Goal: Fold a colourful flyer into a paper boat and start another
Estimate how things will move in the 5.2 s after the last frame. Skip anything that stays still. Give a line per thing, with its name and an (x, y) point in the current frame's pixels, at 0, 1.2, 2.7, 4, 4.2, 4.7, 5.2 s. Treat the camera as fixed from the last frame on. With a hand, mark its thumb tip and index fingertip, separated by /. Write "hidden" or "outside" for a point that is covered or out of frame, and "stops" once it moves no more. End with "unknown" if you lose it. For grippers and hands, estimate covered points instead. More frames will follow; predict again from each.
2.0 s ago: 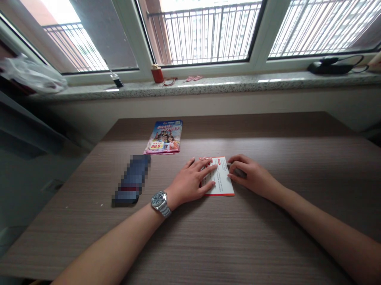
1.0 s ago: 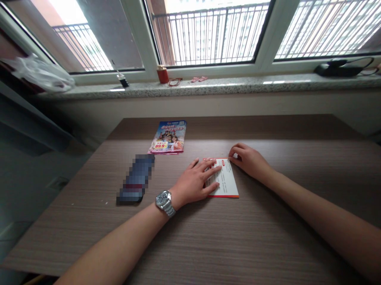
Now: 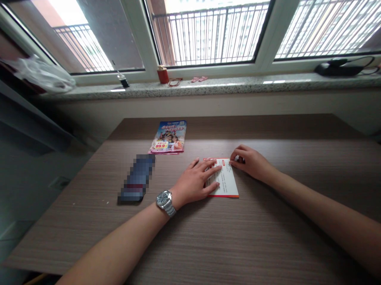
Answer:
left hand: (219, 185)/(223, 168) (219, 185)/(223, 168) (220, 184)/(224, 167) (223, 192)/(228, 185) (223, 190)/(227, 185) (221, 191)/(227, 184) (221, 185)/(227, 183)
right hand: (232, 162)/(233, 163) (240, 191)/(243, 192) (237, 183)/(228, 170) (241, 195)/(232, 181) (240, 196)/(231, 187) (243, 186)/(234, 185) (241, 187)/(237, 185)

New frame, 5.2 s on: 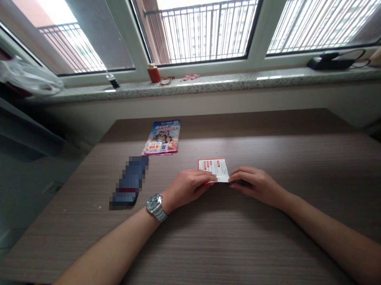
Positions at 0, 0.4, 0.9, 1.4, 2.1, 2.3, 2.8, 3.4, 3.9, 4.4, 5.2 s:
red and white colourful flyer: (214, 172) (214, 173) (215, 174) (215, 174) (216, 176) (216, 177) (216, 178) (216, 180) stops
left hand: (213, 185)/(219, 183) (212, 183)/(216, 181) (210, 176)/(215, 162) (210, 174)/(211, 164) (212, 177)/(212, 166) (212, 176)/(214, 169) stops
right hand: (234, 186)/(229, 185) (233, 185)/(230, 183) (230, 180)/(227, 174) (227, 177)/(222, 166) (227, 176)/(223, 164) (227, 176)/(223, 164) (228, 179)/(226, 170) (228, 177)/(225, 167) (229, 173)/(227, 175) (230, 173)/(228, 175) (230, 173)/(227, 171)

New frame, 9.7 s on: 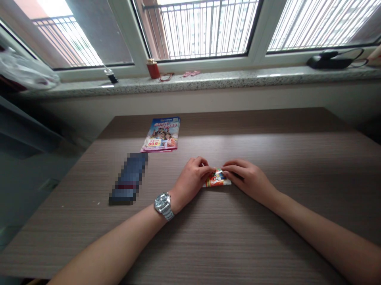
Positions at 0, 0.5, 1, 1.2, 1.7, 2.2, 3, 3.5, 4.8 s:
left hand: (213, 173)/(217, 172) (213, 173)/(217, 171) (212, 174)/(217, 172) (212, 174)/(217, 172) (212, 173)/(217, 171) (213, 182)/(218, 171) (203, 189)/(210, 166) (209, 190)/(216, 177) (215, 191)/(219, 177)
right hand: (226, 174)/(222, 172) (226, 188)/(216, 180) (227, 194)/(215, 185) (226, 196)/(215, 186) (226, 196)/(216, 187) (226, 195)/(216, 186) (226, 196)/(216, 187) (227, 192)/(217, 182) (227, 173)/(227, 173)

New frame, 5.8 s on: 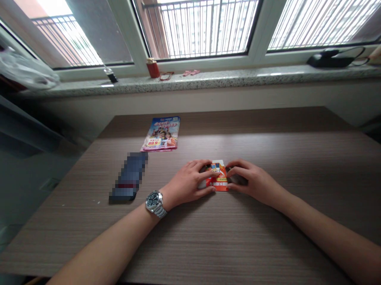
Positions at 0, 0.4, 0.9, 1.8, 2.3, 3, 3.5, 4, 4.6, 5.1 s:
right hand: (229, 184)/(227, 179) (230, 184)/(227, 178) (226, 172)/(225, 174) (224, 162)/(225, 165) (224, 161)/(222, 162) (225, 164)/(223, 165) (223, 165)/(223, 163) (223, 164)/(224, 166) stops

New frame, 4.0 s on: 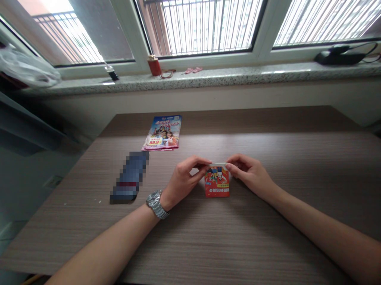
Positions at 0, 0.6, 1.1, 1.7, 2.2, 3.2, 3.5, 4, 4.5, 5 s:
red and white colourful flyer: (217, 180) (218, 180) (217, 181) (217, 182) (216, 183) (215, 181) (215, 184) (214, 187) (214, 187) (215, 183)
right hand: (226, 166)/(227, 168) (227, 165)/(228, 168) (227, 165)/(227, 169) (227, 165)/(228, 171) (225, 168)/(226, 171) (226, 166)/(227, 172) (226, 169)/(228, 175) (223, 172)/(222, 176) (222, 171)/(222, 175) (225, 167)/(225, 169)

